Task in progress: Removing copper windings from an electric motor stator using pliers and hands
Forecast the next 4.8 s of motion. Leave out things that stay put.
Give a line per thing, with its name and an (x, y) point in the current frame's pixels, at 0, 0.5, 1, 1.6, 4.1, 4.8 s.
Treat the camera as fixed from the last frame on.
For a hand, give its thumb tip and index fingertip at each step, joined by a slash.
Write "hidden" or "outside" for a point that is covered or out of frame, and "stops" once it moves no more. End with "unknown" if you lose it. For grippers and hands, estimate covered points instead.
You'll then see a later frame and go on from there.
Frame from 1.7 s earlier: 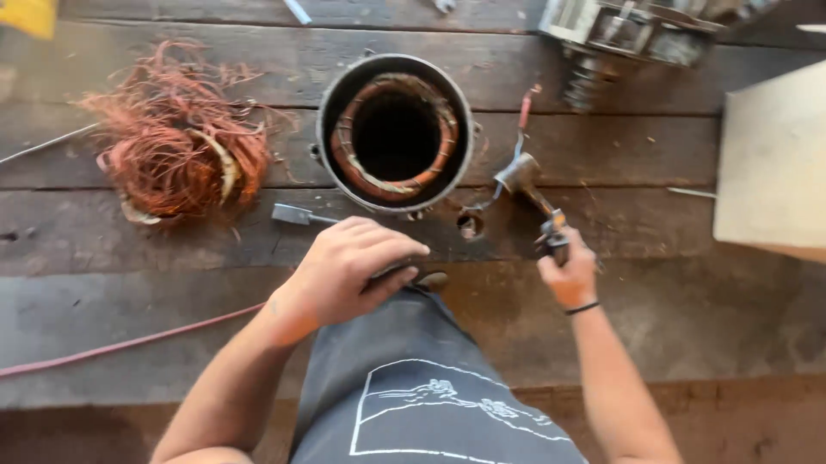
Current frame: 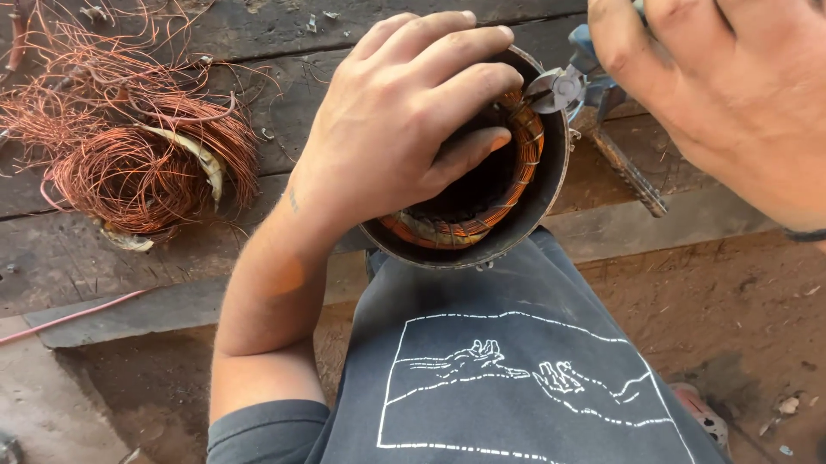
blue-handled cutting pliers: (583, 80) (598, 60) (609, 45) (618, 69) hidden hidden
left hand: (510, 130)/(510, 80) (517, 127)/(515, 77) (519, 119)/(522, 76) (518, 114)/(517, 77) (517, 103)/(517, 91) (500, 100)/(505, 92)

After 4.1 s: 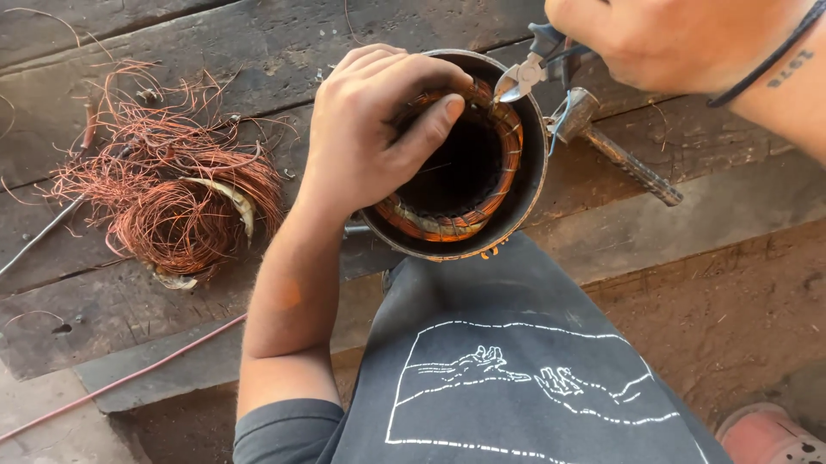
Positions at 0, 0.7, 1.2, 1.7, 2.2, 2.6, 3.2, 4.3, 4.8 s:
blue-handled cutting pliers: hidden hidden (540, 97) (597, 176) (573, 208) (546, 240) (536, 210) (530, 205) (533, 214)
cylindrical motor stator with copper windings: (444, 155) (439, 158) (437, 159) (438, 159) (428, 157) stops
left hand: (459, 97)/(460, 90) (446, 97)/(451, 92) (445, 96)/(449, 91) (488, 97)/(473, 119) (481, 124)/(463, 124) (482, 126)/(475, 125) (451, 128)/(444, 146) (463, 123)/(458, 151) (434, 161)/(431, 164)

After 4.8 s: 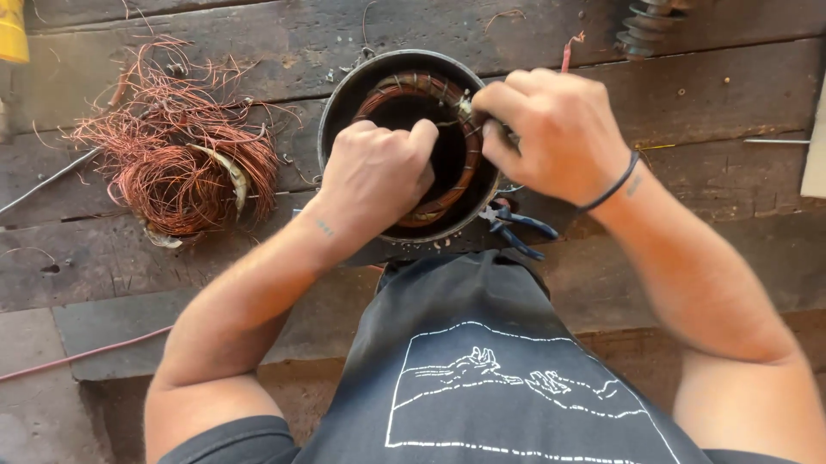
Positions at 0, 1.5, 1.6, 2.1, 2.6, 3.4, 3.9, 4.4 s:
left hand: (416, 155)/(413, 155) (430, 152)/(415, 152) (431, 153)/(416, 153) (428, 150)/(412, 150) (432, 151)/(415, 153) (427, 154)/(411, 157) (433, 125)/(418, 136) (417, 124)/(421, 141)
right hand: (491, 126)/(486, 114) (496, 113)/(492, 112) (498, 116)/(491, 110) (504, 120)/(489, 118) (494, 119)/(523, 117) (484, 123)/(501, 118) (481, 114)/(504, 118) (468, 131)/(500, 112)

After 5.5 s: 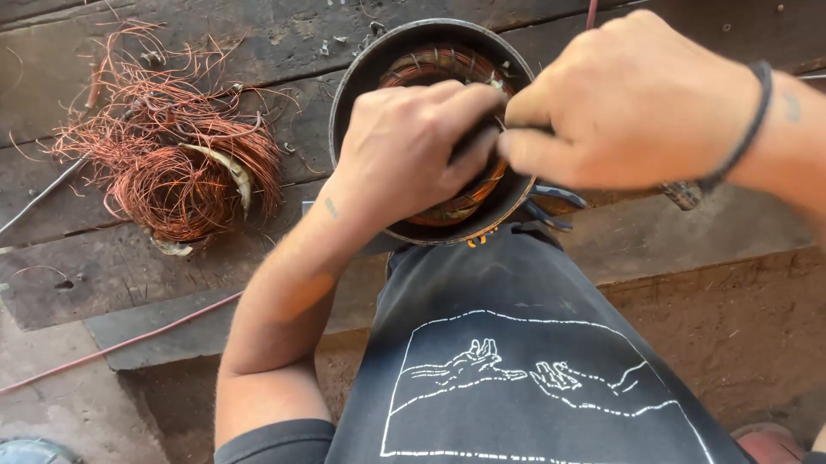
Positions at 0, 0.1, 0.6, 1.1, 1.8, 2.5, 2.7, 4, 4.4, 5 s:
left hand: (496, 133)/(485, 114) (499, 158)/(497, 133) (457, 150)/(441, 170) (468, 150)/(452, 113) (454, 123)/(452, 145) (480, 120)/(445, 130) (485, 127)/(448, 129) (476, 140)/(440, 142) (481, 131)/(450, 129) (481, 135)/(457, 130)
right hand: (515, 147)/(568, 140) (494, 170)/(547, 172) (535, 95)/(530, 86) (541, 122)/(527, 110) (537, 95)/(527, 93) (539, 116)/(543, 93) (529, 111)/(572, 122) (523, 131)/(561, 138) (546, 50)/(543, 43) (522, 140)/(541, 168)

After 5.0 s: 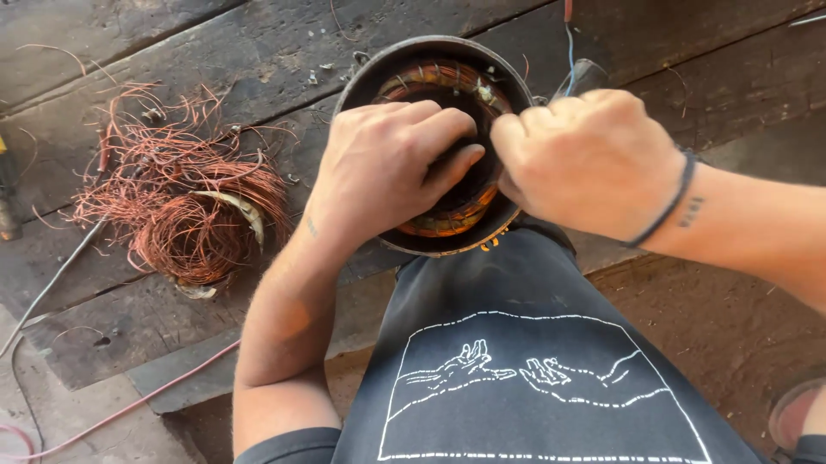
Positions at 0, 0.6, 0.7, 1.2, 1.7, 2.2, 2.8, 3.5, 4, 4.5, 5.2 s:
pale binding string: hidden hidden hidden (500, 142) (518, 107) (485, 122) (451, 138) (466, 128) (474, 136) (508, 136) (548, 185)
left hand: (474, 145)/(451, 143) (497, 126)/(479, 103) (507, 118)/(478, 117) (501, 153)/(459, 156) (525, 124)/(515, 139) (590, 146)/(544, 143) (433, 163)/(399, 163) (414, 153)/(416, 174) (455, 144)/(423, 142) (467, 137)/(446, 153) (485, 148)/(460, 140)
right hand: (516, 141)/(539, 166) (558, 67)/(567, 67) (572, 113)/(571, 105) (563, 220)/(559, 215) (539, 200)/(535, 195) (542, 149)/(535, 145) (522, 153)/(521, 149) (571, 162)/(565, 140) (518, 138)/(520, 129) (519, 145)/(524, 129) (527, 160)/(522, 161)

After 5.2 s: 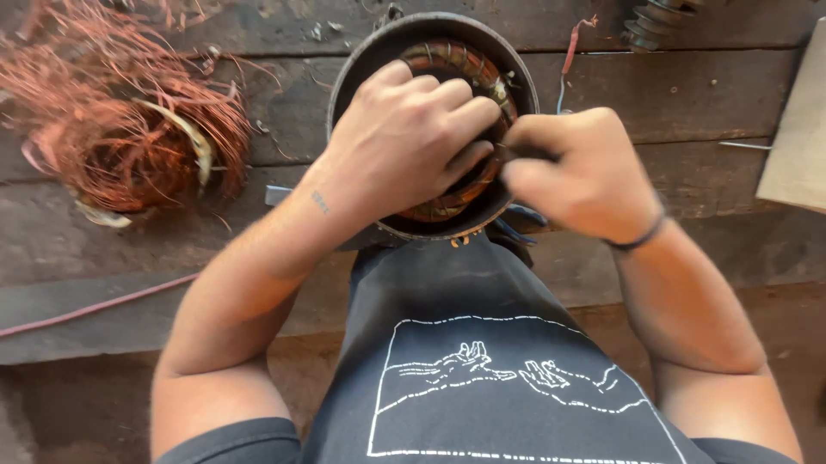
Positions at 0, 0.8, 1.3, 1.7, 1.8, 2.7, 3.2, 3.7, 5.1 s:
cylindrical motor stator with copper windings: (432, 126) (458, 116) (458, 116) (458, 116) (458, 116) (458, 116) (458, 116) (458, 116) (452, 124)
pale binding string: (530, 200) (559, 267) (436, 109) (459, 76) (459, 76) (440, 62) (423, 65) (421, 64) (438, 58)
left hand: (489, 144)/(468, 129) (544, 200)/(499, 188) (440, 86)/(364, 83) unknown
right hand: (521, 169)/(515, 169) (665, 235)/(640, 236) (512, 212)/(516, 167) (501, 215)/(507, 171) (503, 213)/(508, 172) (531, 199)/(531, 187) (534, 201)/(533, 176) (497, 203)/(519, 168) (508, 161)/(525, 174)

